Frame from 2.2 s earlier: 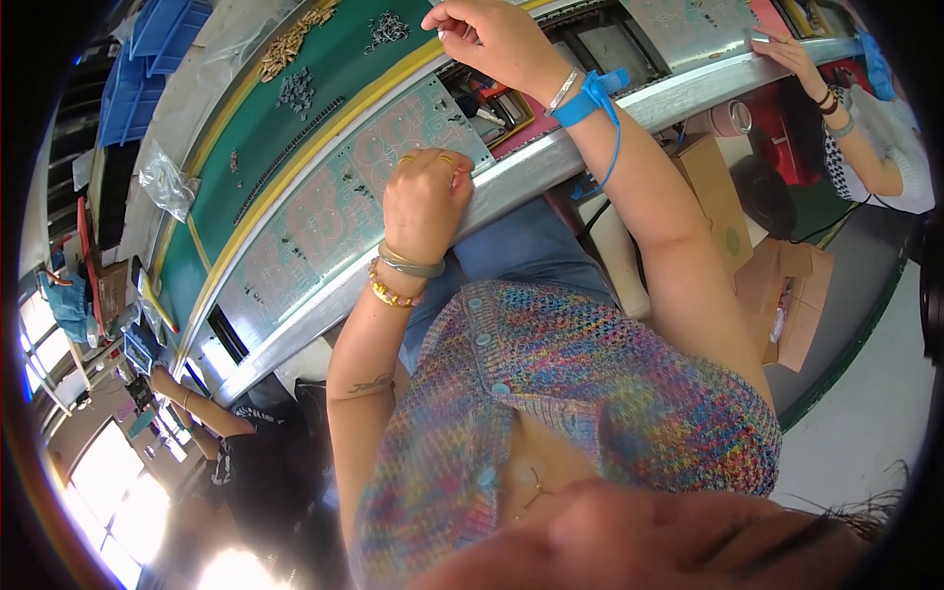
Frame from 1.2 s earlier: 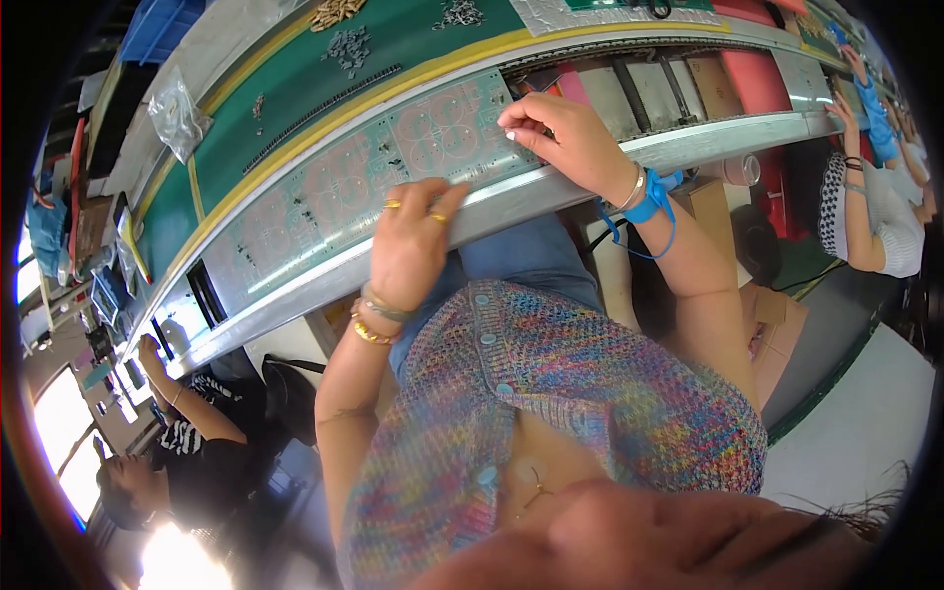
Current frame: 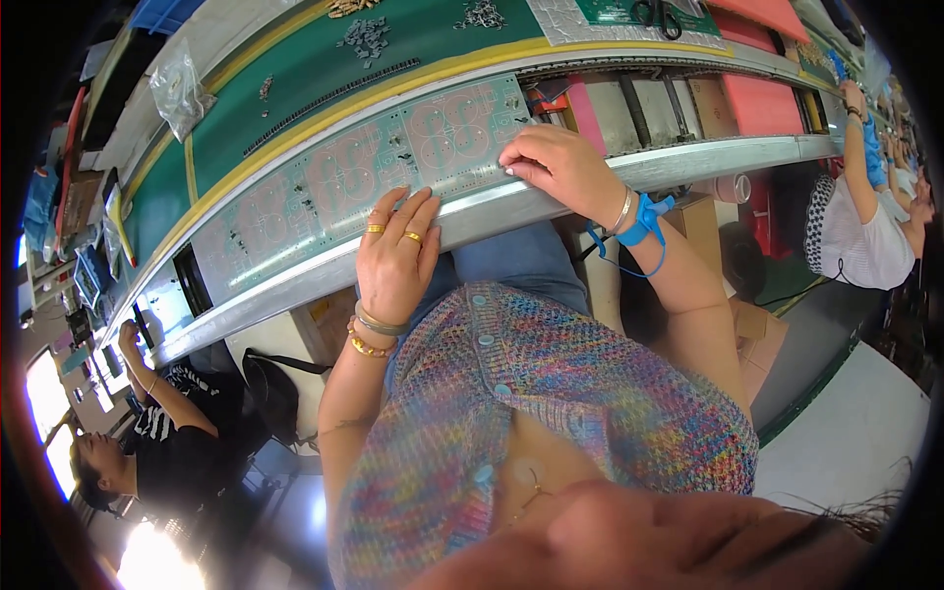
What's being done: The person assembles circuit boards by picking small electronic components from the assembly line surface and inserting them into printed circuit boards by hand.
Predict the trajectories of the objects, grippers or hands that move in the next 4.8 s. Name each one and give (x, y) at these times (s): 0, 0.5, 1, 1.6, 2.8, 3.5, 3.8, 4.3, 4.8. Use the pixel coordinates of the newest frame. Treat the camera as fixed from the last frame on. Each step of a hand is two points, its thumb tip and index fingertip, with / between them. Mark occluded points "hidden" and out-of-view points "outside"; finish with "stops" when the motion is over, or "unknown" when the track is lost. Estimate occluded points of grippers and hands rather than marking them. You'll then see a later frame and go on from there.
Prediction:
green printed circuit board: (295, 199) (295, 199) (295, 199) (295, 199) (295, 199) (295, 199) (295, 199) (281, 214) (271, 226)
left hand: (432, 229)/(437, 201) (438, 231)/(441, 206) (277, 163)/(270, 158) (282, 96)/(278, 95) (408, 215)/(412, 206) (413, 216)/(419, 207) (335, 226)/(326, 204) unknown
right hand: (515, 171)/(512, 162) (509, 125)/(498, 113) outside (456, 107)/(441, 96) (448, 102)/(436, 89) (447, 105)/(437, 95) (429, 156)/(419, 148) (417, 206)/(416, 198) (425, 211)/(415, 208)

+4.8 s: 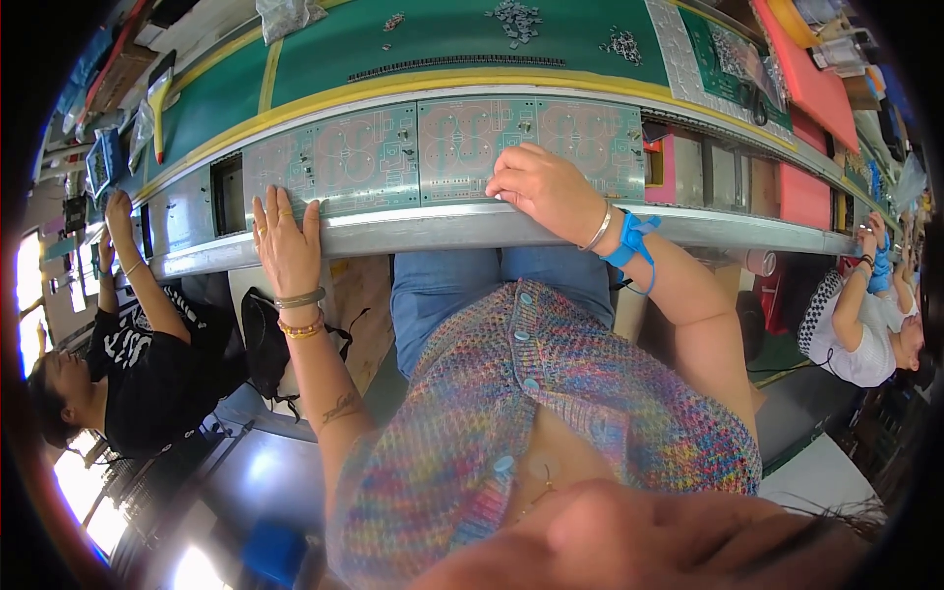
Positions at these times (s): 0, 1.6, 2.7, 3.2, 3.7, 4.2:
green printed circuit board: (330, 165) (387, 151) stops
left hand: (313, 205)/(279, 192) (372, 59)/(372, 53) (390, 51)/(391, 45) (402, 47)/(404, 48) (382, 135)/(392, 124) (443, 207)/(447, 197)

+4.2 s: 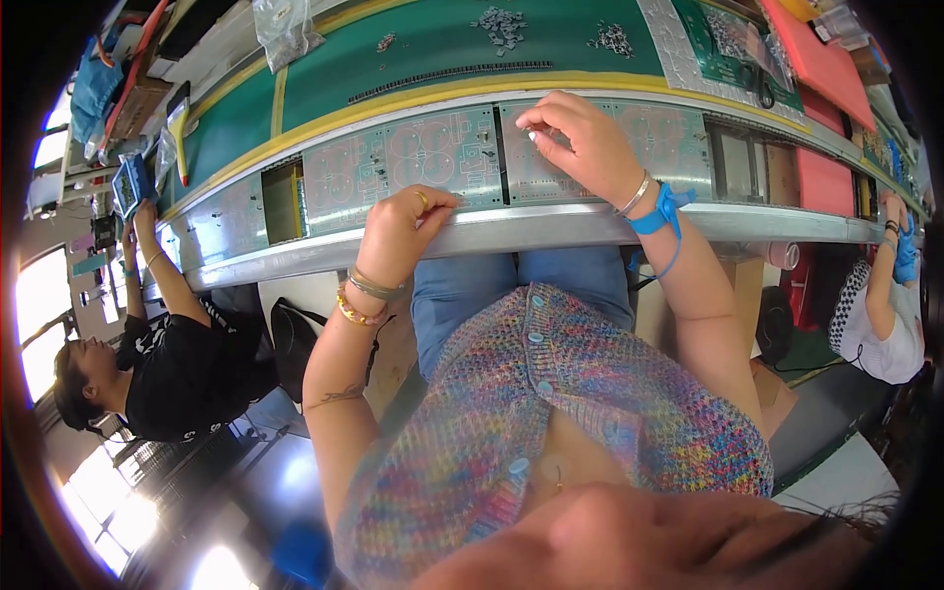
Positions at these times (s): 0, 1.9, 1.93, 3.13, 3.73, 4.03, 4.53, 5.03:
left hand: (451, 214)/(455, 204) (457, 200)/(462, 191) (458, 199)/(462, 191) (464, 209)/(470, 199) (467, 207)/(475, 201) (419, 198)/(433, 182) (344, 217)/(319, 201) (347, 215)/(324, 197)
right hand: (540, 136)/(527, 126) (538, 139)/(527, 128) (538, 139)/(527, 128) (534, 139)/(525, 126) (534, 138)/(524, 126) (527, 148)/(519, 139) (482, 197)/(480, 187) (491, 203)/(480, 198)

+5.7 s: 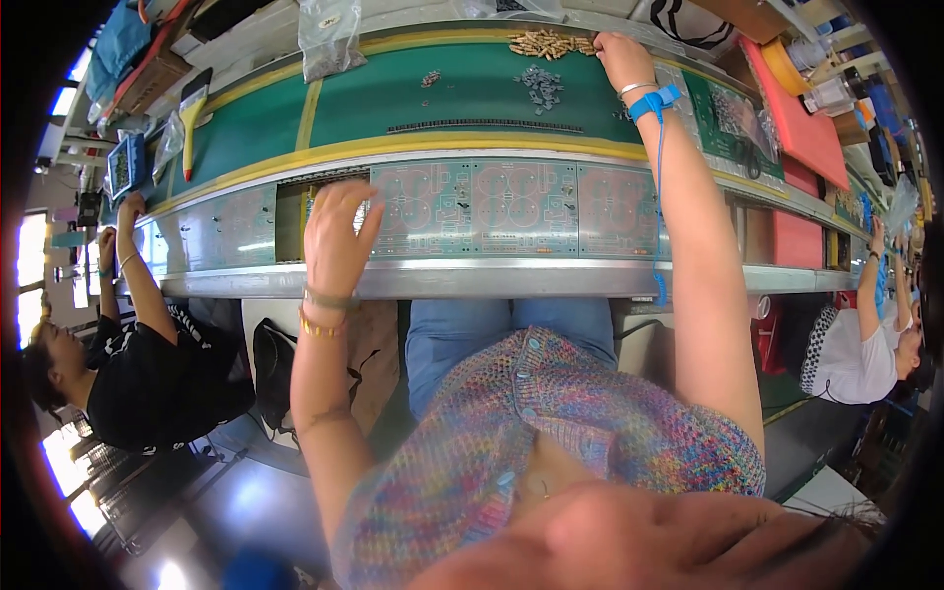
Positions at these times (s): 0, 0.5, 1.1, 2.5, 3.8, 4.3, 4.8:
green printed circuit board: (472, 208) (472, 208) (472, 208) (472, 208) (480, 192) (539, 189) (539, 189)
left hand: (381, 205)/(376, 189) (438, 85)/(439, 84) (421, 112)/(424, 110) (429, 249)/(429, 243) (394, 234)/(390, 228) (417, 230)/(415, 227) (419, 229)/(416, 224)
right hand: (603, 52)/(598, 44) (583, 129)/(576, 120) (545, 189)/(538, 176) (544, 191)/(533, 180) (485, 234)/(483, 225) (493, 238)/(493, 230) (491, 240)/(487, 234)

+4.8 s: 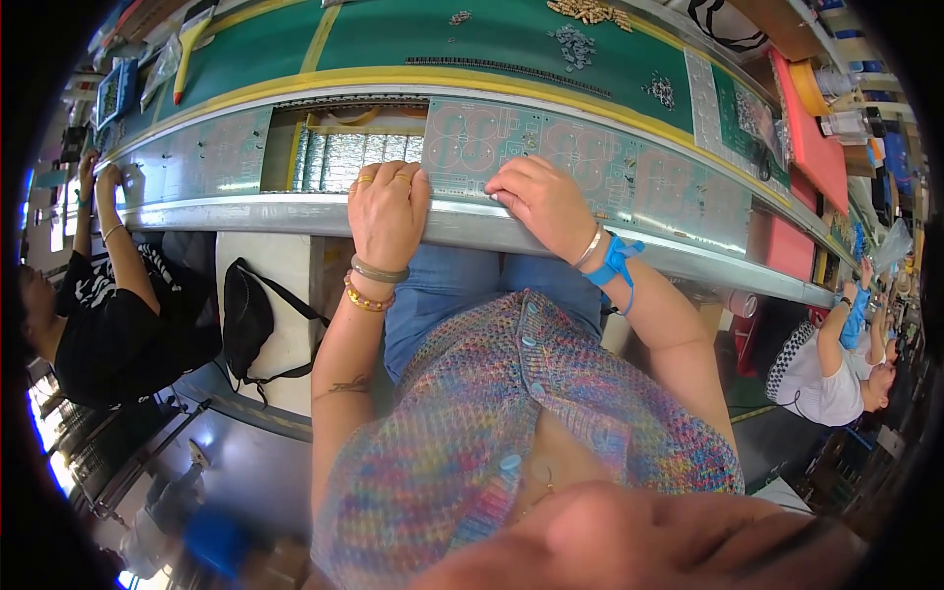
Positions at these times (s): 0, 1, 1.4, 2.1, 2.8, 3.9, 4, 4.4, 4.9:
green printed circuit board: (221, 156) (221, 156) (221, 156) (221, 156) (210, 166) (287, 159) (327, 159) (473, 151) (578, 169)
green printed circuit board: hidden hidden hidden hidden (152, 171) (177, 172) (197, 164) (270, 152) (353, 142)
left hand: (423, 175)/(419, 169) (444, 170)/(439, 172) (516, 188)/(515, 176) (170, 205)/(167, 177) (211, 158)/(183, 174) (244, 147)/(206, 165) (271, 147)/(227, 159) (398, 195)/(343, 157) (460, 240)/(427, 181)
right hand: (501, 197)/(497, 189) (462, 271)/(459, 231) (478, 253)/(491, 203) (641, 246)/(656, 214) (662, 200)/(666, 175) (620, 208)/(624, 184) (622, 212)/(626, 192) (628, 177)/(633, 171) (609, 112)/(613, 102)

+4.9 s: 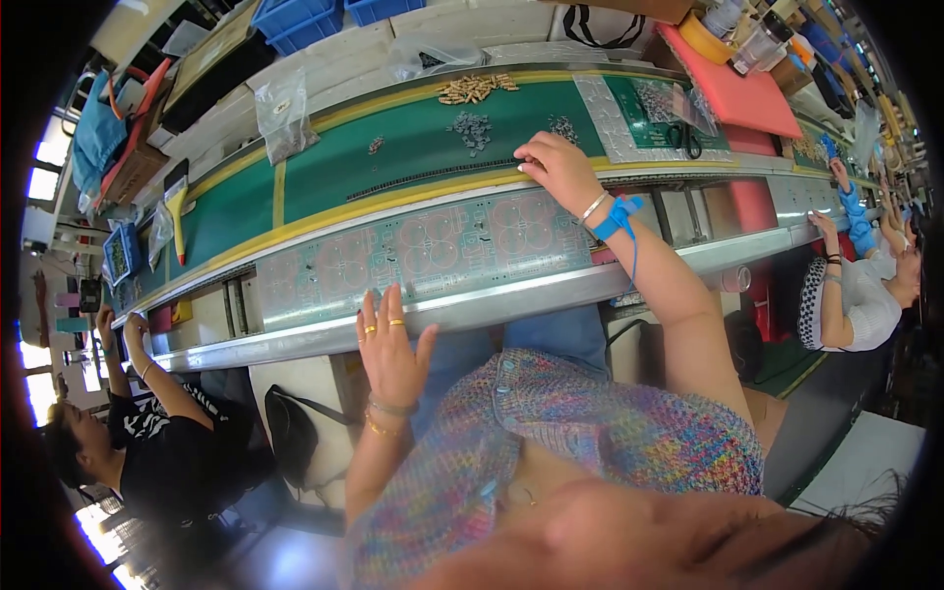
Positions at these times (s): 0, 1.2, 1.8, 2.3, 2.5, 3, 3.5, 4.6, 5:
small black component: hidden (340, 198) (330, 200) (339, 201) (362, 221) (387, 260) stops
small black component: hidden hidden hidden hidden hidden hidden hidden (350, 194) (324, 207)
left hand: (437, 326)/(394, 287) (337, 204)/(335, 197) (327, 205)/(324, 201) (337, 206)/(333, 200) (356, 230)/(353, 221) (383, 269)/(382, 258) (388, 267)/(387, 257) (346, 197)/(343, 190) (323, 216)/(319, 208)
right hand: (526, 170)/(524, 159) (587, 221)/(588, 211) (587, 229)/(586, 220) (567, 197)/(565, 188) (525, 166)/(524, 156) (527, 169)/(524, 161) (527, 184)/(524, 174) (500, 242)/(495, 233) (506, 245)/(494, 237)

